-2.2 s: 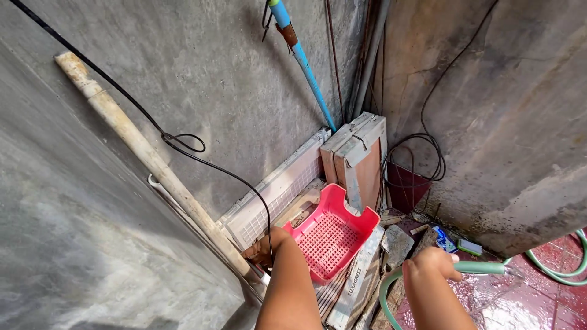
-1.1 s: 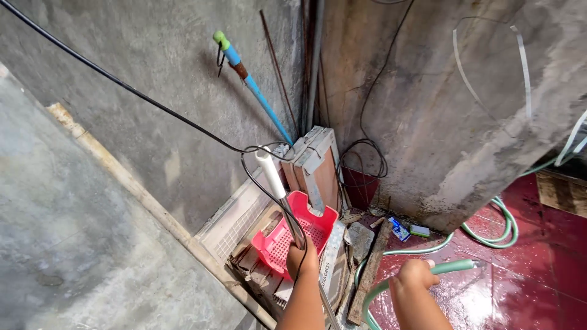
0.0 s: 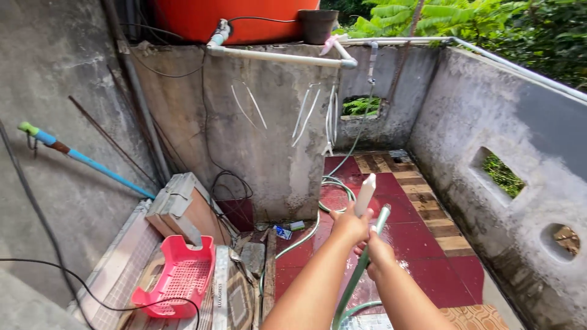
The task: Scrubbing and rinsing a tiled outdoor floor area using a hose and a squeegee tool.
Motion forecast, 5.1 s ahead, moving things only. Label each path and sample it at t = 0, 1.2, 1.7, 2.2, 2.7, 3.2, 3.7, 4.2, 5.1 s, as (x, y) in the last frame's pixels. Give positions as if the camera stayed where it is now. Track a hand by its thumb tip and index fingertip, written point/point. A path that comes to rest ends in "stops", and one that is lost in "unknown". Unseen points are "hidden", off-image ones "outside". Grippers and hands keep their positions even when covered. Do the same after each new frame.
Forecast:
long-handled floor squeegee: (358, 225) (388, 256) (394, 272) (394, 278) (421, 294) outside outside outside (483, 284)
green garden hose: (365, 257) (410, 243) (422, 258) (392, 301) (378, 278) (401, 265) (424, 285) (437, 288) (446, 275)
left hand: (369, 211)/(354, 201) (400, 255)/(391, 241) (411, 278)/(403, 257) (397, 306)/(380, 291) (377, 281)/(373, 284) (398, 272)/(395, 272) (427, 291)/(425, 295) (439, 284)/(441, 288) (449, 272)/(452, 274)
right hand: (372, 230)/(363, 239) (397, 232)/(390, 248) (402, 258)/(405, 274) (411, 281)/(410, 296) (476, 305)/(468, 304) outside outside outside outside/(531, 328)

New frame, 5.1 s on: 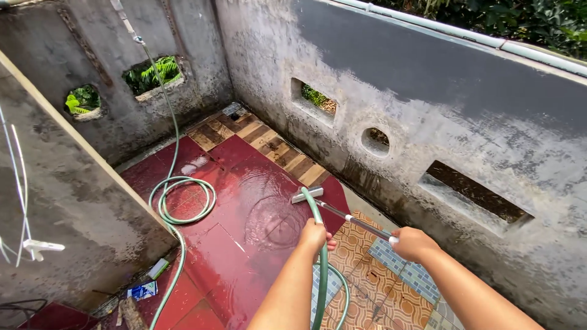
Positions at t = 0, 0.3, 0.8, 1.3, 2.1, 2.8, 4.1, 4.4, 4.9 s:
long-handled floor squeegee: (349, 218) (353, 208) (367, 208) (310, 184) (314, 193) (270, 139) (288, 207) (263, 167) (261, 151)
green garden hose: (320, 229) (325, 222) (317, 221) (303, 210) (283, 190) (259, 162) (262, 182) (253, 175) (245, 173)
left hand: (321, 225)/(324, 224) (326, 215)/(327, 214) (315, 206)/(322, 219) (296, 196)/(303, 203) (277, 179)/(284, 185) (255, 154)/(262, 160) (254, 168)/(261, 173) (246, 163)/(253, 170) (240, 163)/(247, 169)
right hand: (391, 242)/(391, 232) (396, 220)/(396, 217) (420, 215)/(415, 209) (338, 203)/(334, 199) (359, 219)/(355, 212) (293, 154)/(292, 149) (324, 236)/(322, 229) (286, 191)/(286, 187) (283, 171)/(285, 163)

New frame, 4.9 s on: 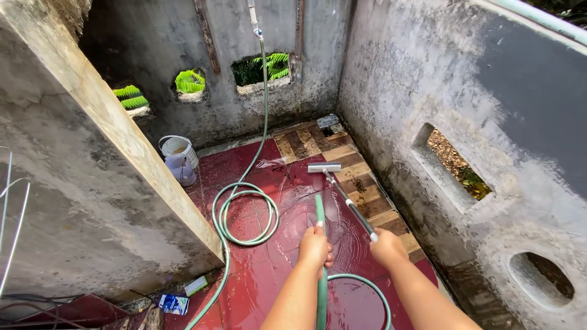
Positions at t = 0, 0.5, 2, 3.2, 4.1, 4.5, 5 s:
long-handled floor squeegee: (349, 203) (369, 277) outside outside outside outside outside
green garden hose: (322, 238) (342, 283) outside outside outside outside outside
left hand: (319, 222)/(325, 233) (339, 262)/(344, 275) outside outside outside outside outside
right hand: (370, 244)/(376, 230) outside outside unknown

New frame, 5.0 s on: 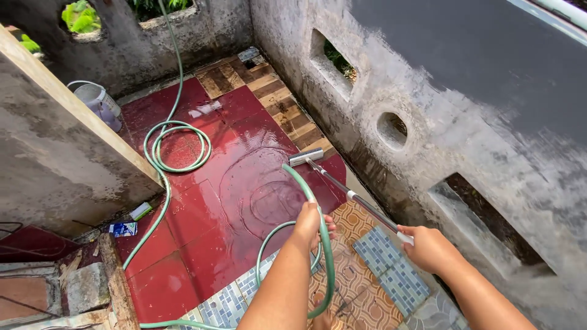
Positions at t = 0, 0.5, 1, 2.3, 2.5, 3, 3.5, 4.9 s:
long-handled floor squeegee: (351, 195) (316, 137) (316, 181) (251, 157) (241, 149) (234, 182) (217, 206) (211, 195)
green garden hose: (320, 220) (298, 190) (275, 187) (229, 183) (222, 188) (226, 205) (233, 215) (221, 276)
left hand: (312, 199)/(320, 205) (288, 173)/(299, 179) (266, 171)/(277, 178) (222, 173)/(235, 181) (215, 177)/(228, 185) (219, 193)/(231, 198) (231, 190)/(244, 210) (218, 184)/(225, 189)
right hand: (403, 245)/(398, 225) (344, 166)/(344, 155) (379, 213)/(374, 203) (278, 190)/(280, 176) (260, 180)/(262, 168) (245, 201)/(247, 198) (235, 213)/(232, 214) (204, 281)/(223, 261)

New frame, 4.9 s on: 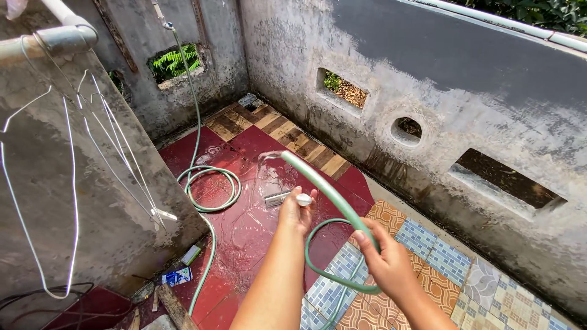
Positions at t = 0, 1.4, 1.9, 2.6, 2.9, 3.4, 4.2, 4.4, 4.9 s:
long-handled floor squeegee: (292, 198) (335, 294) outside outside outside outside outside outside outside
green garden hose: (362, 231) (426, 282) outside outside outside outside outside outside outside
left hand: (297, 187)/(302, 191) (381, 323)/(371, 318) outside outside outside outside outside outside outside
right hand: (356, 234)/(354, 225) (425, 283)/(428, 290) outside outside outside outside outside outside outside

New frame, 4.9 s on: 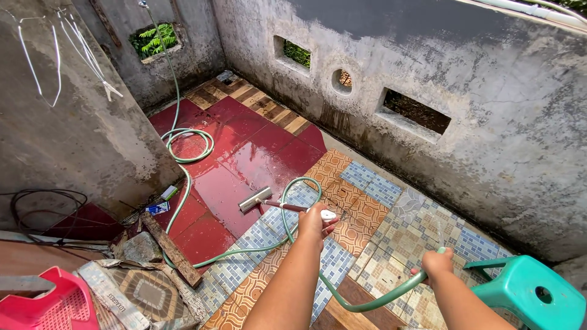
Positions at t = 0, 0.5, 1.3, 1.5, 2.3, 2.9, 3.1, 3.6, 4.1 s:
long-handled floor squeegee: (286, 206) (287, 207) (288, 202) (286, 198) (262, 180) (256, 178) (254, 177) (263, 177) (262, 176)
green garden hose: (425, 273) (434, 284) (416, 262) (389, 252) (347, 216) (319, 204) (313, 202) (295, 171) (288, 162)
left hand: (323, 204)/(320, 209) (324, 206)/(323, 210) (325, 198)/(325, 204) (321, 191)/(326, 196) (287, 152)/(290, 153) (275, 144)/(275, 145) (275, 143)/(275, 144) (282, 149)/(262, 158) (286, 148)/(286, 148)
right hand: (428, 258)/(448, 247) (439, 268)/(461, 262) (418, 246)/(433, 236) (390, 233)/(401, 222) (340, 193)/(346, 181) (310, 182)/(316, 169) (303, 176)/(311, 161) (288, 146)/(296, 133) (277, 141)/(288, 128)

